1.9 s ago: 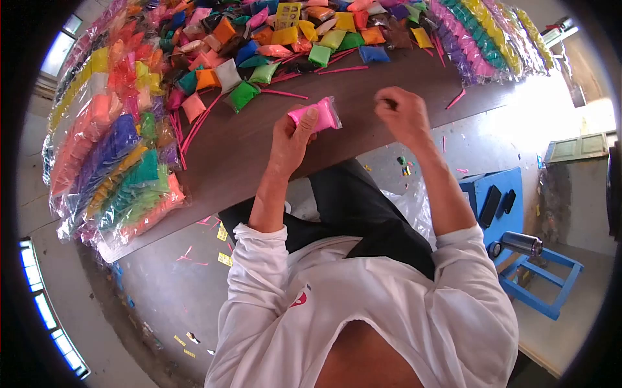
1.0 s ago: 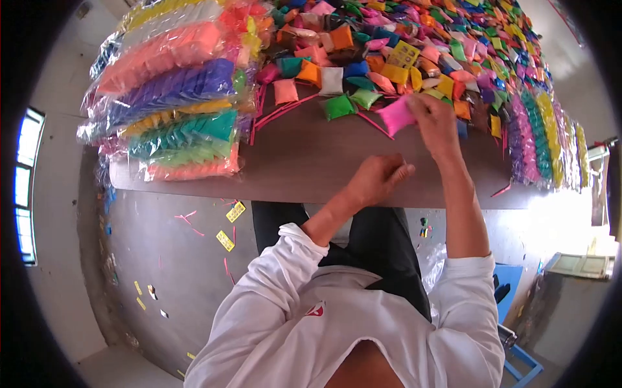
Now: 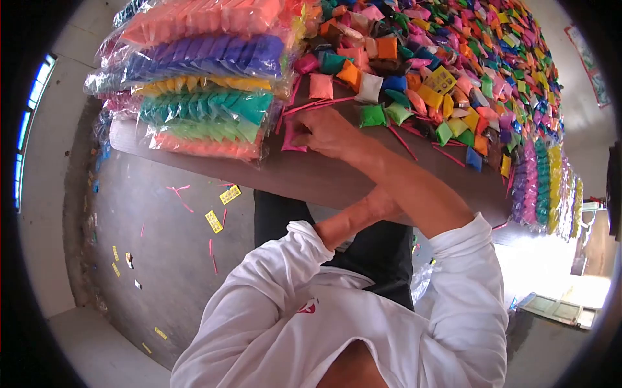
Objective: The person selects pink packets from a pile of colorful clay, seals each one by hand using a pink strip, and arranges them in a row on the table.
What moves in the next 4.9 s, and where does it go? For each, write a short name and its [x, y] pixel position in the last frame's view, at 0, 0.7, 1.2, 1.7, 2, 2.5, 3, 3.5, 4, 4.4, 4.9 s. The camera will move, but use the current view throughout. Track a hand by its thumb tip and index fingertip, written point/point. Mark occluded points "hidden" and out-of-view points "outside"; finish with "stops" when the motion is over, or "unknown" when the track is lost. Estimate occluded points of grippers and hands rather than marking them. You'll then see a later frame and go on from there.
pink clay packet: hidden hidden hidden [435, 143] [429, 163] [353, 140] [325, 140] stops
left hand: [408, 189]/[422, 181] [432, 211]/[424, 206] [432, 190]/[417, 196] [423, 164]/[422, 179] [427, 177]/[422, 186] [428, 200]/[429, 194] [419, 195]/[430, 185] [427, 196]/[438, 191] [426, 195]/[416, 195] [427, 197]/[416, 196] [419, 201]/[417, 192]
right hand: [296, 143]/[296, 129] [336, 105]/[340, 102] [423, 51]/[425, 57] [436, 153]/[437, 139] [436, 170]/[429, 163] [358, 140]/[360, 127] [333, 131]/[344, 115] [324, 146]/[329, 135] [379, 71]/[377, 71] [370, 25]/[366, 21] [359, 21]/[361, 20]

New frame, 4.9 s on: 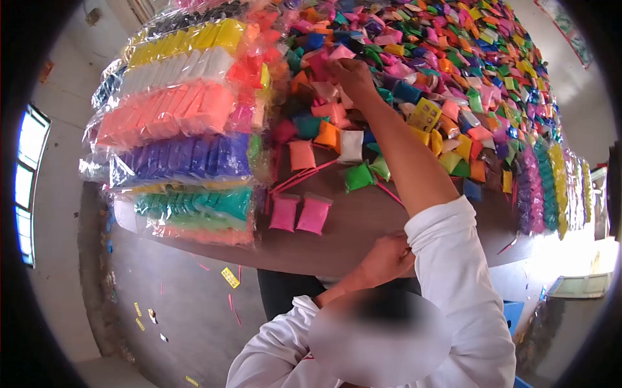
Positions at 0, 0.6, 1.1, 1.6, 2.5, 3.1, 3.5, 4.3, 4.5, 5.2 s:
dark magenta clay packet: [319, 64] [342, 111] [337, 118] stops
pink clay packet: hidden hidden hidden hidden [432, 191] [408, 233] [407, 237] [368, 209] [342, 218] [342, 222]
left hand: [415, 256]/[413, 247] [424, 251]/[411, 252] [423, 250]/[411, 252] [424, 247]/[414, 247] [406, 228]/[410, 242] [416, 235]/[418, 235] [411, 231]/[417, 240] [422, 253]/[409, 256] [421, 259]/[422, 250] [418, 263]/[423, 252]
right hand: [327, 71]/[329, 68] [351, 108]/[353, 104] [405, 70]/[401, 66] [382, 67]/[377, 61] [437, 206]/[442, 192] [426, 236]/[417, 228] [421, 236]/[413, 236] [376, 215]/[376, 213] [345, 222]/[353, 218] [345, 232]/[347, 220]

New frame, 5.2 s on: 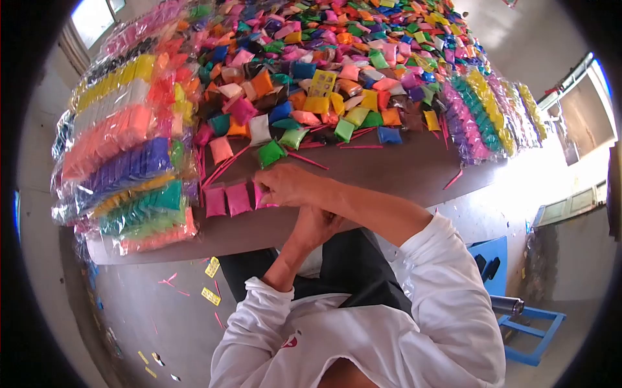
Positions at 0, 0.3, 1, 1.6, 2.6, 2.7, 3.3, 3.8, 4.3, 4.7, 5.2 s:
pink clay packet: hidden hidden hidden [304, 39] [329, 182] [331, 183] [351, 182] [345, 185] [296, 185] [294, 185] [279, 187]
left hand: [345, 212]/[346, 200] [348, 206]/[337, 211] [347, 201]/[331, 210] [341, 199]/[331, 208] [336, 191]/[340, 193] [338, 195]/[339, 193] [344, 198]/[339, 201] [342, 198]/[334, 202] [344, 207]/[336, 210] [341, 208]/[341, 203] [343, 207]/[342, 203]
right hand: [266, 201]/[266, 190] [304, 97]/[302, 94] [296, 47]/[294, 42] [309, 34]/[311, 33] [344, 205]/[348, 193] [345, 201]/[352, 188] [356, 179]/[346, 178] [345, 185]/[340, 179] [297, 182]/[298, 174] [298, 188]/[306, 175] [280, 193]/[287, 183]

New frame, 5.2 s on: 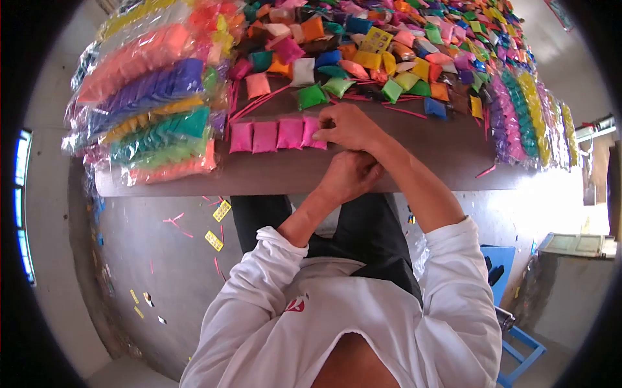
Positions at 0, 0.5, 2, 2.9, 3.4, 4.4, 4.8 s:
pink clay packet: hidden hidden hidden [471, 57] [407, 134] [381, 151] [382, 154]
left hand: [380, 166]/[380, 162] [380, 169]/[379, 166] [384, 166]/[381, 166] [386, 163]/[376, 167] [383, 155]/[371, 168] [378, 153]/[375, 161] [386, 162]/[375, 164]
right hand: [316, 139]/[324, 130] [328, 129]/[332, 123] [492, 66]/[489, 60] [475, 60]/[469, 59] [417, 138]/[409, 131] [404, 151]/[396, 139] [398, 148]/[389, 145]

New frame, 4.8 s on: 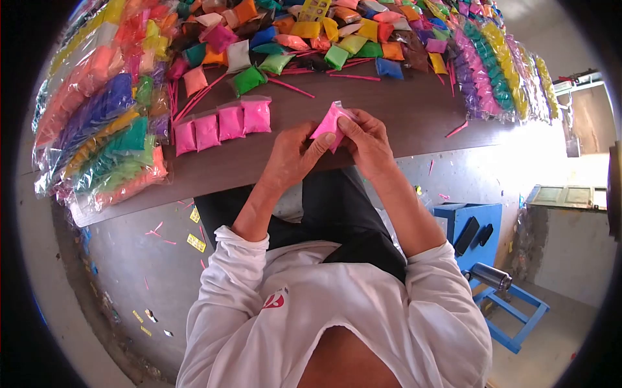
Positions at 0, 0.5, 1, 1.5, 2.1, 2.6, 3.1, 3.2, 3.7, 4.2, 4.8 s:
pink clay packet: [331, 126] [335, 127] [344, 93] [305, 88] [289, 110] stops
left hand: [332, 135]/[324, 139] [332, 136]/[318, 141] [329, 136]/[322, 139] [333, 149]/[323, 151] [332, 151]/[328, 145] [332, 149]/[333, 140] [333, 151]/[329, 146] [336, 148]/[327, 148] [378, 154]/[363, 155] [376, 151]/[360, 152] [375, 151]/[358, 154]
right hand: [345, 117]/[335, 115] [349, 106]/[335, 107] [348, 93]/[341, 89] [308, 84]/[311, 83] [292, 98]/[300, 91] [288, 112]/[292, 100] [288, 100]/[295, 93] [293, 75]/[298, 72] outside outside outside

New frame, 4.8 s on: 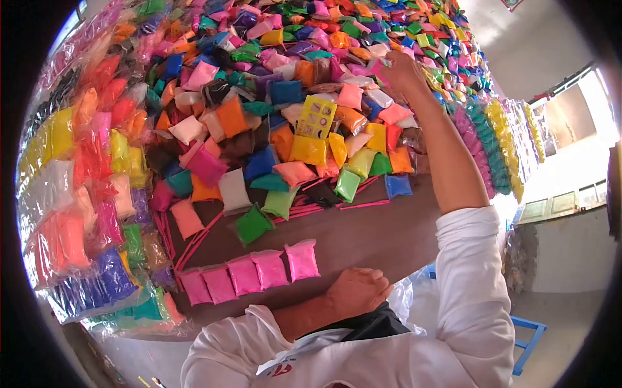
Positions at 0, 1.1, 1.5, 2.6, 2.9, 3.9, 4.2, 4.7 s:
pink clay packet: hidden hidden [373, 58] [414, 247] [391, 267] [394, 268] [394, 267] [391, 260]
left hand: [391, 290]/[374, 291] [390, 289]/[375, 291] [390, 291]/[376, 291] [390, 264]/[382, 276] [397, 279]/[387, 278] [397, 280]/[388, 274] [396, 278]/[387, 275] [389, 263]/[373, 276]
right hand: [383, 63]/[387, 60] [358, 72]/[359, 61] [380, 56]/[377, 61] [418, 243]/[415, 241] [399, 261]/[390, 256] [406, 261]/[401, 248] [411, 251]/[402, 243] [401, 270]/[396, 266]

